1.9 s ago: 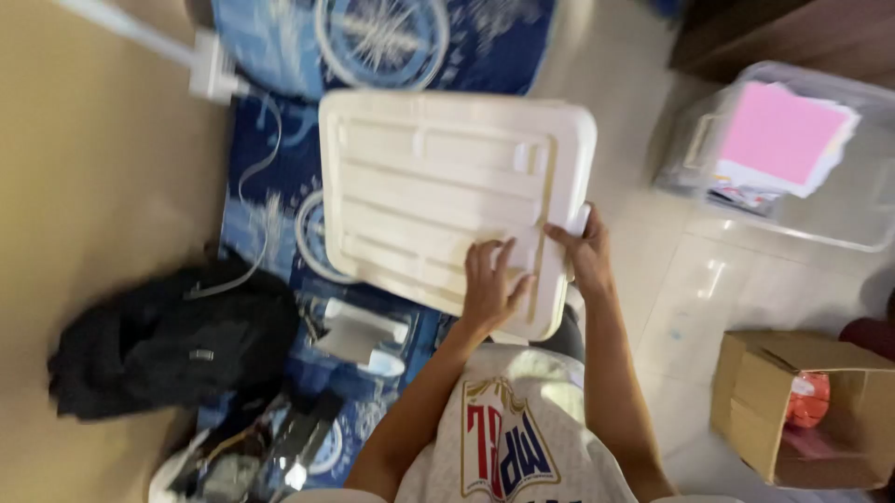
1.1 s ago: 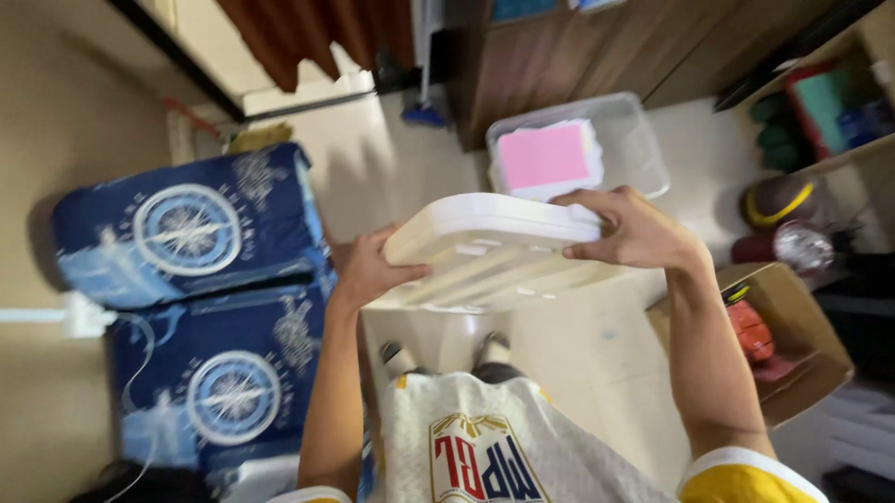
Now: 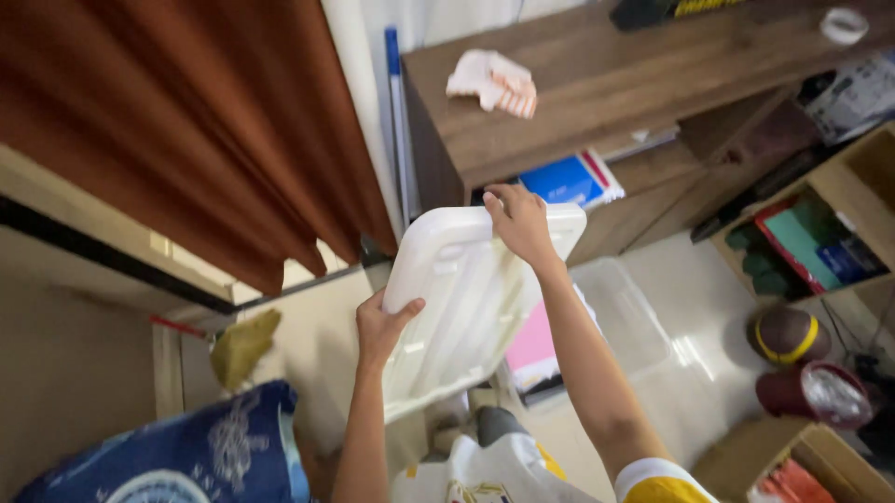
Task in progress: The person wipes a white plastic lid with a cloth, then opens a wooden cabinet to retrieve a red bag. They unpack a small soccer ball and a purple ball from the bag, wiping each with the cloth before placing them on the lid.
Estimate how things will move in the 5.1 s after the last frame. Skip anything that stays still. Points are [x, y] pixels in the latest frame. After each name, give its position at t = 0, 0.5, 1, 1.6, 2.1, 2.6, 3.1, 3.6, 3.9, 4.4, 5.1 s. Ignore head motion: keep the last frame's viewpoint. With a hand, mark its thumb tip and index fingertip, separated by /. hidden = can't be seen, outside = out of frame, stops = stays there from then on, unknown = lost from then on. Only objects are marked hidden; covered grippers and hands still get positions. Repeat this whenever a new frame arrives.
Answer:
white plastic lid: [461, 300] [454, 294] [460, 278] [453, 289] [472, 307] [514, 320] [556, 326] [605, 362] [583, 366] [539, 348] [544, 364]
white cloth with orange stripes: [492, 81] [445, 123] [424, 143] [496, 179] [486, 209] [509, 248] [615, 253] [624, 298] [720, 262] [608, 278] [580, 306]
left hand: [422, 301]/[407, 290] [385, 265]/[385, 261] [393, 263]/[391, 261] [391, 284]/[384, 277] [413, 320]/[402, 304] [443, 326]/[437, 310] [478, 350]/[470, 336] [534, 382]/[523, 367] [506, 390]/[498, 376] [455, 373]/[446, 365] [449, 360]/[441, 337]
right hand: [488, 197]/[490, 189] [422, 173]/[428, 137] [422, 168]/[431, 139] [480, 205]/[500, 183] [479, 251]/[469, 220] [516, 263]/[533, 238] [607, 274]/[612, 242] [605, 314]/[602, 288] [716, 276]/[727, 258] [604, 296]/[604, 251] [571, 309]/[589, 290]

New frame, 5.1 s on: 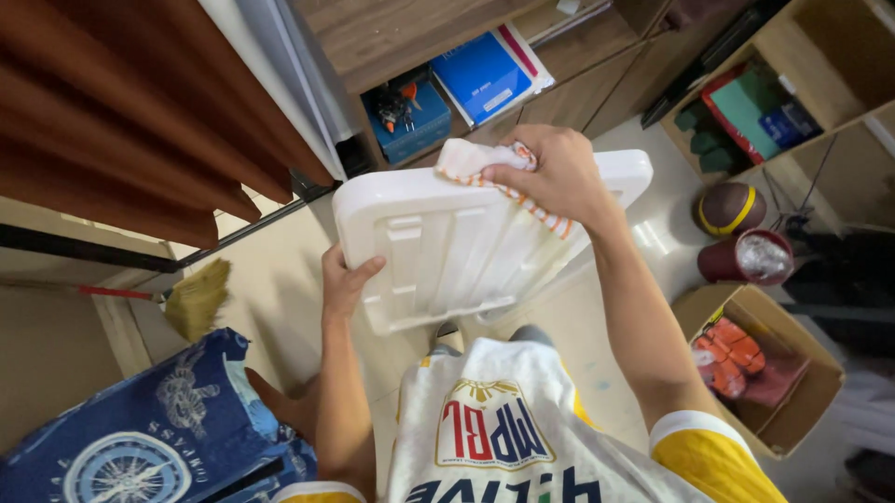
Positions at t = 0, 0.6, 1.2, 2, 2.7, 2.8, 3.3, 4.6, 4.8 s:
white plastic lid: [475, 245] [482, 199] [513, 176] [530, 154] [485, 185] [475, 188] [473, 208] [453, 216] [459, 213]
white cloth with orange stripes: [489, 168] [446, 198] [611, 69] [423, 146] [498, 129] [466, 143] [487, 100] [485, 103] [459, 129]
left hand: [382, 259]/[373, 239] [457, 222]/[419, 205] [457, 220]/[420, 219] [396, 223]/[376, 213] [367, 234]/[328, 222] [447, 218]/[412, 182] [443, 230]/[418, 239] [394, 236]/[382, 224] [389, 239]/[378, 225]
right hand: [487, 176]/[505, 152] [458, 214]/[490, 193] [633, 64]/[606, 65] [450, 152]/[456, 136] [495, 126]/[512, 139] [459, 152]/[481, 165] [502, 103]/[511, 96] [488, 123]/[493, 113] [470, 139]/[469, 111]

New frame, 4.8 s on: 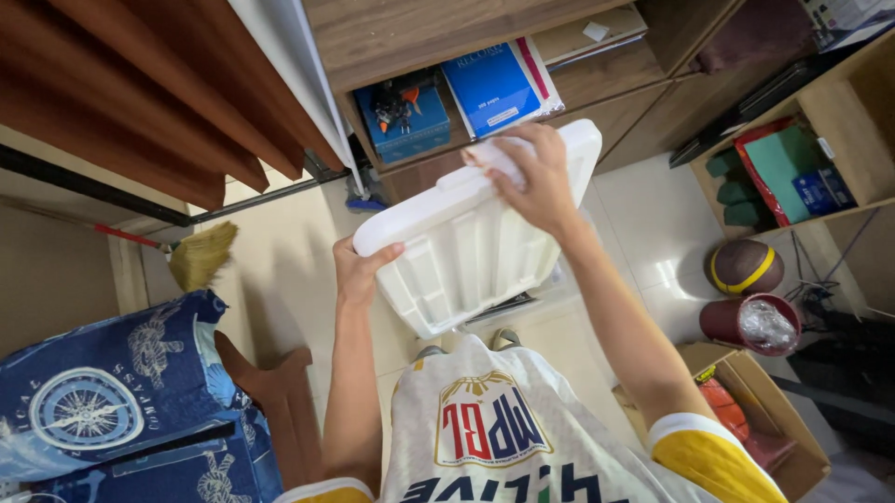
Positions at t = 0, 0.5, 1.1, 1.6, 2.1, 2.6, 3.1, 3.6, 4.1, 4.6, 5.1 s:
white plastic lid: [473, 238] [462, 240] [474, 256] [461, 244] [415, 231] [428, 223] [458, 191] [466, 191] [460, 208] [478, 221] [523, 236]
white cloth with orange stripes: [489, 158] [483, 163] [479, 206] [481, 200] [418, 213] [494, 141] [403, 215] [409, 216] [497, 168] [498, 159] [566, 146]
left hand: [400, 247]/[394, 231] [386, 255]/[380, 237] [404, 258]/[398, 241] [383, 254]/[351, 213] [425, 245]/[389, 192] [405, 233]/[393, 230] [369, 222]/[380, 225] [371, 222]/[381, 227] [377, 226]/[385, 234] [384, 228]/[388, 240] [407, 245]/[408, 253]
right hand: [498, 169]/[503, 142] [486, 175]/[480, 154] [488, 212]/[476, 192] [472, 211]/[478, 191] [434, 223]/[436, 210] [485, 153]/[497, 139] [422, 226]/[410, 205] [408, 235]/[418, 209] [483, 180]/[509, 156] [511, 172]/[508, 151] [576, 145]/[584, 120]

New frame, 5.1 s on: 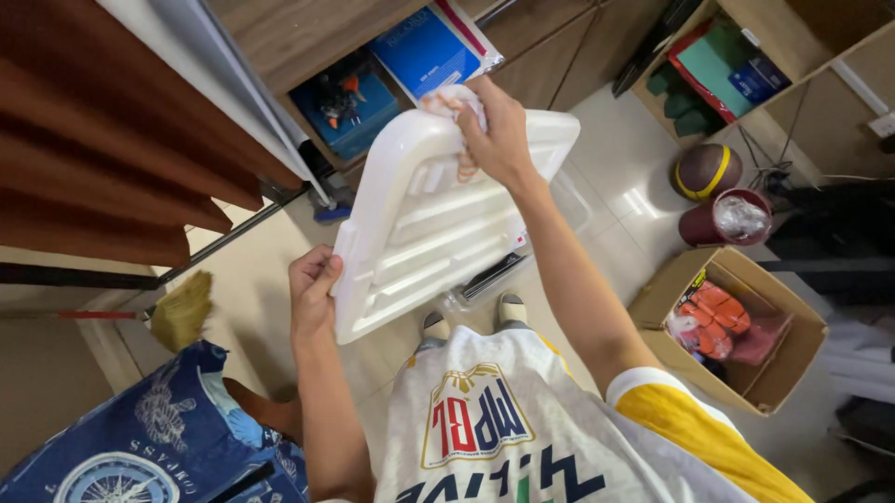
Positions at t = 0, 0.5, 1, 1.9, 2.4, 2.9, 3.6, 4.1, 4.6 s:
white plastic lid: [447, 217] [515, 196] [495, 180] [462, 208] [462, 239] [479, 171] [485, 135] [495, 143] [499, 156]
white cloth with orange stripes: [456, 115] [438, 166] [415, 210] [491, 82] [506, 165] [453, 174] [435, 182] [415, 106] [385, 85]
left hand: [339, 260]/[344, 267] [447, 215]/[412, 188] [377, 203]/[358, 215] [328, 248]/[322, 261] [341, 262]/[331, 266] [466, 203]/[440, 183] [435, 212]/[418, 183] [428, 225]/[409, 199] [429, 230]/[414, 205]
right hand: [466, 111]/[464, 84] [441, 159]/[454, 161] [431, 213]/[420, 200] [499, 70]/[493, 50] [471, 149]/[483, 154] [425, 168]/[445, 156] [444, 208]/[429, 190] [419, 127]/[410, 94] [414, 110]/[391, 75]

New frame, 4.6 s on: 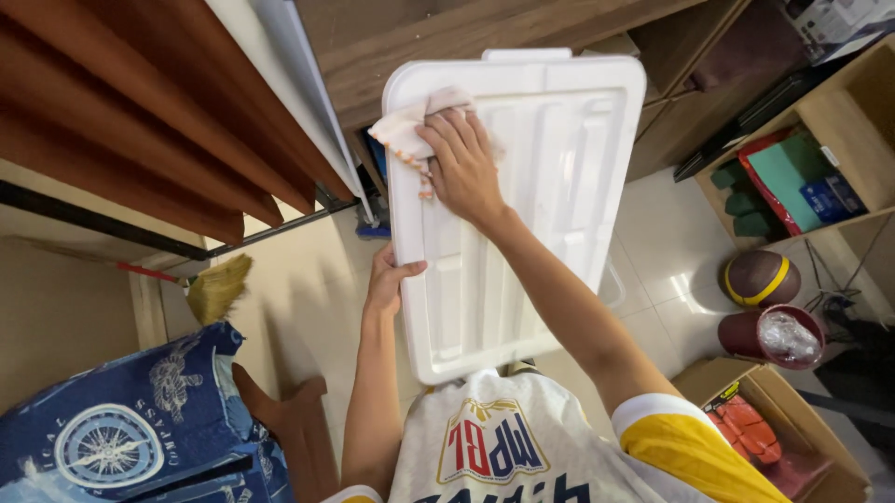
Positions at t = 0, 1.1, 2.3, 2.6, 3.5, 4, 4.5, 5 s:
white plastic lid: [510, 217] [449, 233] [463, 240] [472, 239] [535, 219] [520, 207] [508, 225] [490, 222]
white cloth with orange stripes: [417, 129] [494, 93] [427, 219] [482, 118] [453, 135] [431, 211] [434, 159] [478, 147]
left hand: [426, 264]/[421, 238] [371, 303]/[368, 280] [439, 242]/[422, 222] [432, 232]/[416, 213] [423, 238]/[419, 216] [408, 236]/[405, 217] [405, 254]/[399, 233] [399, 255]/[392, 236]
right hand: [437, 156]/[423, 122] [481, 108]/[509, 74] [428, 232]/[456, 199] [447, 139]/[448, 114] [461, 152]/[460, 120] [430, 234]/[425, 200] [428, 173]/[433, 132] [468, 143]/[478, 132]

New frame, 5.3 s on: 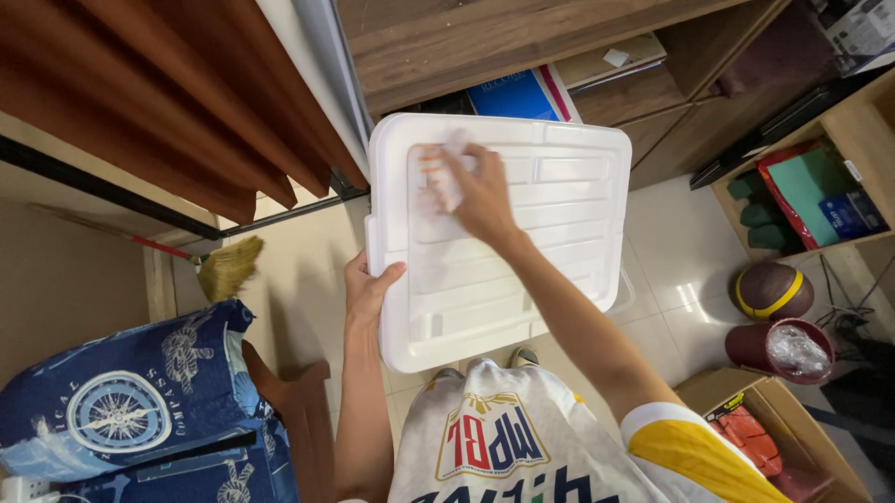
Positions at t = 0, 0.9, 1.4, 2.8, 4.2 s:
white cloth with orange stripes: [446, 173] [461, 219] [429, 224] [465, 199] [571, 182]
left hand: [403, 263]/[397, 247] [423, 257]/[419, 243] [407, 263]/[401, 247] [434, 248]/[426, 235] [378, 265]/[376, 248]
right hand: [432, 191]/[435, 154] [463, 228]/[465, 202] [423, 233]/[428, 206] [462, 210]/[458, 194] [568, 178]/[583, 171]

